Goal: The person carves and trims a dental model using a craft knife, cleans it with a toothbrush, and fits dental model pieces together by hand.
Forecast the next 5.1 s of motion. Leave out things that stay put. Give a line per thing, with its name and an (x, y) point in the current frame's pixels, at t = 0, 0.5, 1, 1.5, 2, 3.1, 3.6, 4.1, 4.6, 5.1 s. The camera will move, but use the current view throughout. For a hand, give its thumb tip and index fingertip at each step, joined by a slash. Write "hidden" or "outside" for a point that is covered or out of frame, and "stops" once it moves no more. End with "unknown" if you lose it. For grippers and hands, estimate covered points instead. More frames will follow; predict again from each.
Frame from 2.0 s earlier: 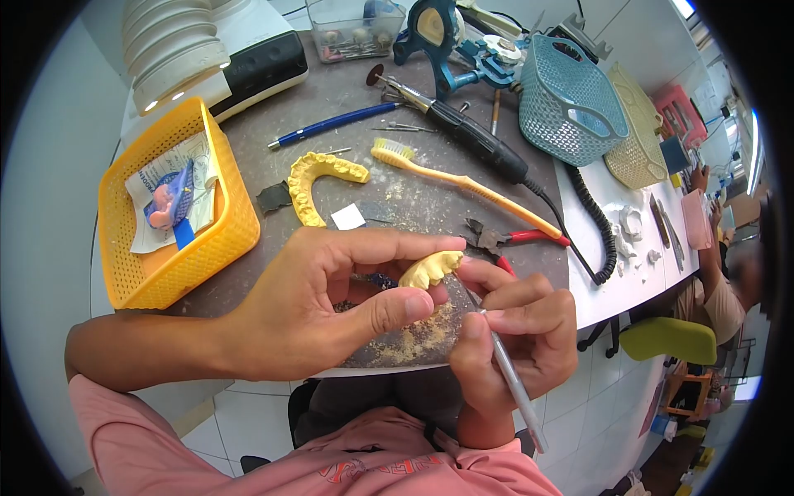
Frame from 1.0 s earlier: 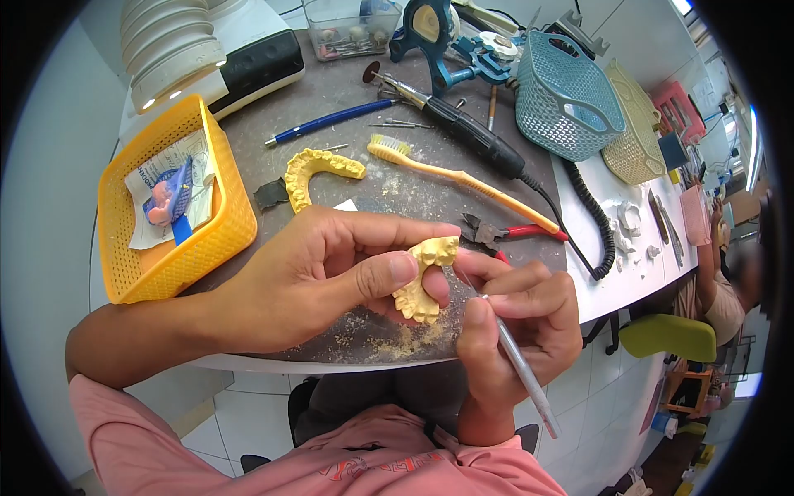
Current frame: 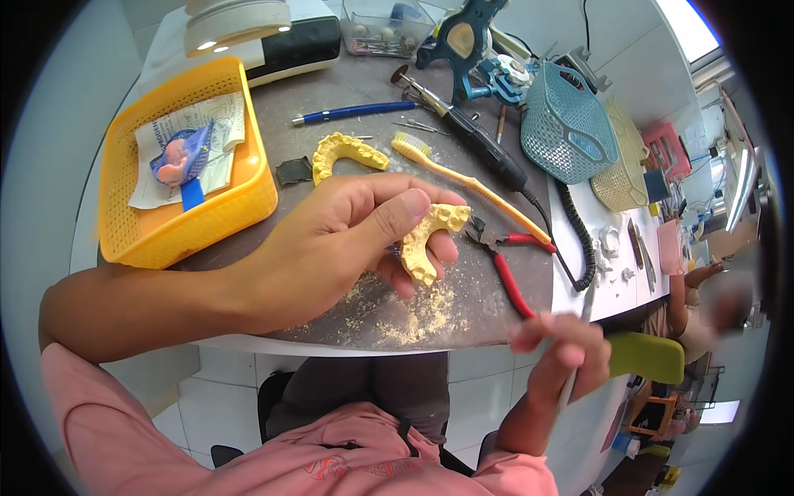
small pale yellow upper dental model: (424, 236) (403, 182) (396, 166) (398, 159) (399, 166) (408, 179) (416, 175) (412, 185) (415, 179) (416, 176)
silver craft knife: (577, 347) (524, 198) (533, 191) (554, 195) (565, 200) (499, 204) (539, 227) (496, 222) (497, 225) (541, 224)
pale orange toothbrush: (473, 185) (471, 128) (473, 166) (498, 160) (513, 153) (463, 152) (457, 154) stops
left hand: (426, 195)/(457, 206) (395, 159)/(425, 148) (419, 171)/(413, 142) (409, 163)/(411, 142) (421, 179)/(413, 149) (427, 209)/(425, 157) (424, 194)/(434, 158) (396, 148)/(422, 146) (421, 202)/(416, 129) (429, 231)/(424, 147)
right hand: (544, 322)/(536, 315) (497, 154)/(493, 133) (493, 174)/(488, 152) (508, 171)/(504, 149) (507, 170)/(508, 138) (478, 172)/(485, 149) (502, 189)/(505, 165) (429, 239)/(439, 184) (437, 232)/(449, 197) (491, 239)/(474, 186)

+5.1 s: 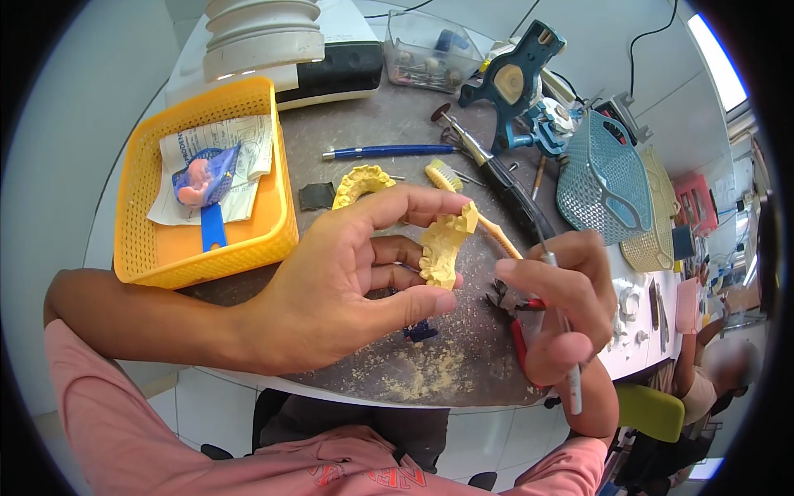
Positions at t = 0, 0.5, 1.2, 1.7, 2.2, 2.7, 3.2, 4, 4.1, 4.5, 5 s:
silver craft knife: (562, 320) (523, 341) (507, 334) (505, 320) (504, 326) (503, 319) (502, 321) (508, 314) stops
left hand: (448, 308)/(457, 210) (438, 293)/(459, 203) (437, 292)/(456, 201) (436, 287)/(457, 200) (436, 291)/(454, 206) (433, 294)/(450, 208) (432, 296)/(451, 210) (438, 289)/(450, 206) stops
right hand: (508, 328)/(502, 266) (478, 311)/(498, 302) (468, 307)/(480, 300) (473, 297)/(482, 291) (465, 300)/(481, 296) (465, 297)/(481, 290) (463, 303)/(479, 293) (472, 293)/(489, 288) (474, 294)/(487, 289) (470, 296)/(482, 291) (475, 293)/(485, 288)

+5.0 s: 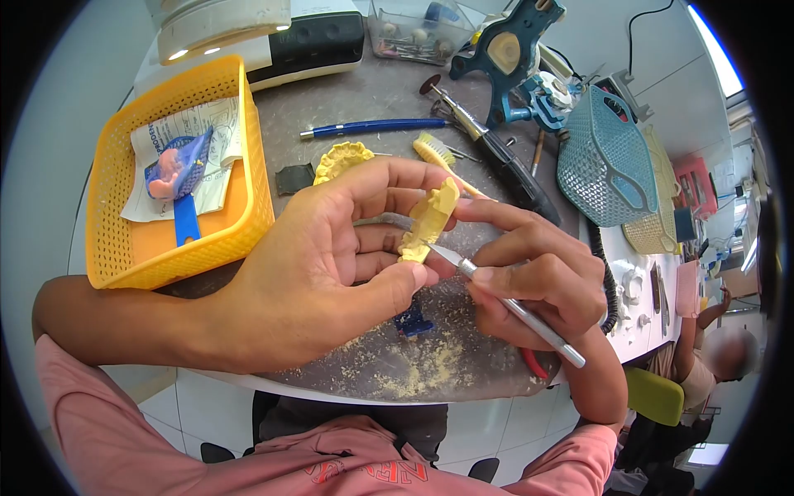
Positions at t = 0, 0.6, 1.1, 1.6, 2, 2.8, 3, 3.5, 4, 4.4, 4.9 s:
small pale yellow upper dental model: (429, 221) (429, 221) (429, 225) (430, 231) (435, 236) (434, 242) (433, 242) (436, 246) (443, 244) (438, 228) (419, 224)
silver craft knife: (511, 304) (512, 299) (515, 298) (518, 301) (522, 312) (518, 305) (518, 304) (516, 306) (516, 311) (603, 239) (584, 230)
pale orange toothbrush: (471, 191) (471, 191) (471, 191) (471, 191) (471, 191) (471, 191) (471, 191) (471, 191) (471, 191) (471, 191) (522, 170)
left hand: (430, 277)/(442, 178) (433, 276)/(437, 183) (433, 279)/(431, 195) (436, 278)/(436, 209) (437, 299)/(439, 206) (447, 297)/(441, 211) (447, 293)/(440, 214) (452, 289)/(439, 234) (460, 270)/(434, 248) (453, 273)/(436, 212) (443, 298)/(433, 185)
right hand: (474, 280)/(484, 276) (469, 283)/(484, 275) (473, 277)/(488, 274) (476, 277)/(493, 275) (476, 284)/(505, 277) (477, 283)/(494, 275) (478, 279)/(497, 276) (475, 290)/(495, 282) (474, 301)/(490, 287) (546, 208)/(554, 179) (549, 203)/(540, 179)

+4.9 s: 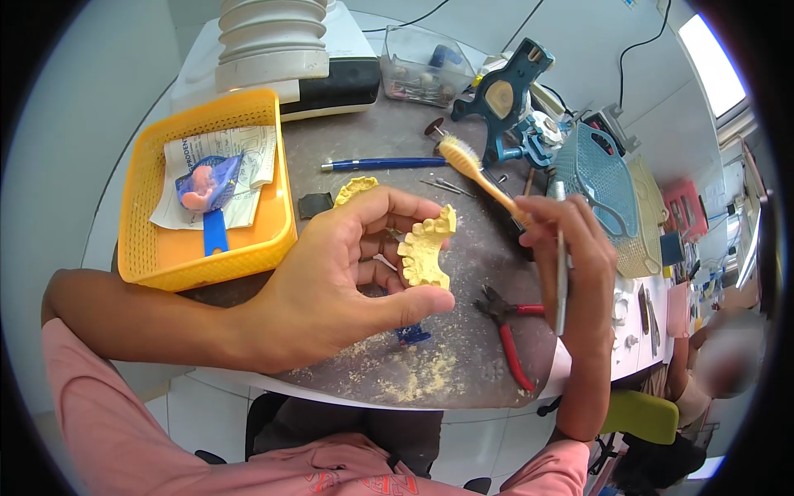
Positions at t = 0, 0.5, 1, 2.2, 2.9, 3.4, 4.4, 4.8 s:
small pale yellow upper dental model: (423, 248) (408, 249) (408, 251) (402, 241) (407, 249) (421, 252) (427, 237) (440, 274)
silver craft knife: (562, 254) (547, 277) (559, 260) (546, 278) (546, 276) (575, 268) (525, 263) (524, 285)
pale orange toothbrush: (507, 205) (490, 260) (506, 222) (480, 262) (490, 257) (532, 227) (484, 220) (456, 234)
left hand: (441, 307)/(435, 216) (439, 305)/(416, 219) (439, 311)/(419, 230) (426, 292)/(422, 210) (430, 296)/(436, 211) (440, 304)/(434, 218) (416, 276)/(430, 197) (438, 329)/(453, 235)
right hand: (532, 232)/(525, 211) (513, 269)/(510, 247) (514, 253)/(517, 228) (504, 269)/(508, 242) (510, 254)/(521, 230) (528, 239)/(538, 220) (501, 231)/(516, 216) (462, 280)/(471, 240)

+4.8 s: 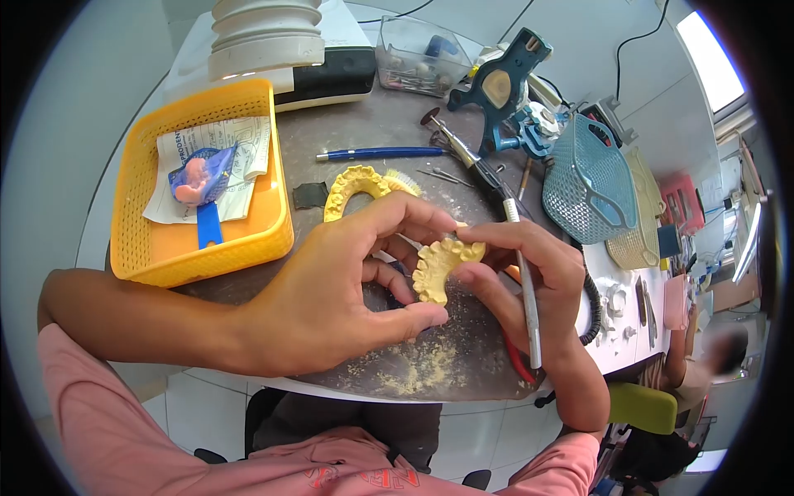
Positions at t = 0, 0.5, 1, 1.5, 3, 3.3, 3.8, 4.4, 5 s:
small pale yellow upper dental model: (439, 264) (447, 269) (439, 261) (456, 307) (432, 271) (411, 212) (412, 209) (420, 221) (428, 222)
silver craft knife: (525, 275) (531, 274) (572, 245) (524, 226) (403, 158) stops
yellow horseshoe-shaped lower dental model: (357, 182) (357, 182) (357, 182) (357, 182) (390, 153) (486, 220) (442, 267) (456, 232) (462, 235)
left hand: (438, 320)/(452, 224) (439, 270)/(448, 237) (436, 250)/(441, 233) (440, 342)/(472, 283) (443, 316)/(484, 241) (404, 228)/(435, 173) (416, 232)/(431, 168) (422, 234)/(439, 182) (423, 243)/(438, 190)
right hand: (462, 270)/(470, 229) (462, 277)/(466, 234) (614, 207)/(531, 195) (508, 216)/(515, 200) (415, 155)/(437, 129) (468, 231)/(489, 199) (468, 294)/(437, 229) (439, 285)/(468, 189) (446, 292)/(482, 201)

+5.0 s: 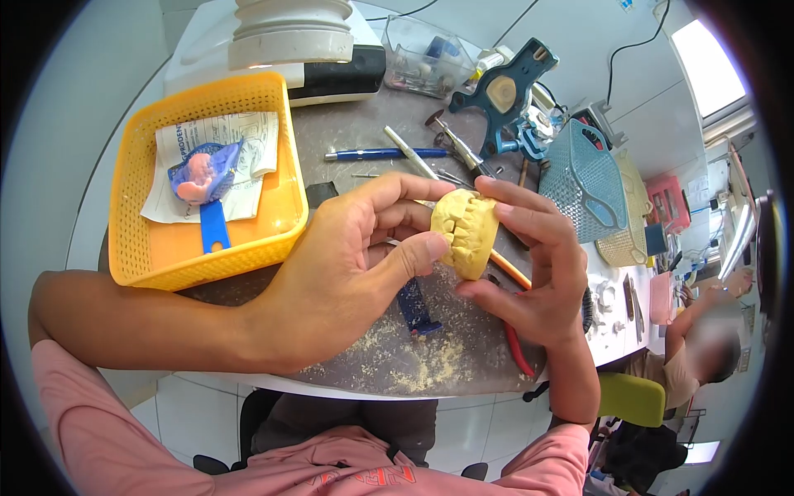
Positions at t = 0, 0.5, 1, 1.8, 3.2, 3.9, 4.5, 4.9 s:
small pale yellow upper dental model: (445, 223) (462, 218) (478, 237) (465, 248) (451, 248) (485, 227) (481, 228) (482, 235)
yellow horseshoe-shaped lower dental model: (474, 236) (487, 235) (508, 254) (472, 278) (434, 276) (447, 243) (450, 222) (451, 235)
left hand: (444, 244)/(452, 193) (447, 259)/(466, 195) (450, 299)/(482, 208) (426, 293)/(477, 227) (440, 303)/(462, 203) (458, 290)/(438, 185) (449, 254)/(440, 175) (447, 244)/(447, 194)
right hand: (459, 291)/(498, 205) (463, 277)/(499, 228) (482, 268)/(506, 260) (458, 299)/(507, 225) (455, 296)/(471, 216) (466, 277)/(507, 214) (476, 270)/(496, 226) (471, 284)/(495, 222)

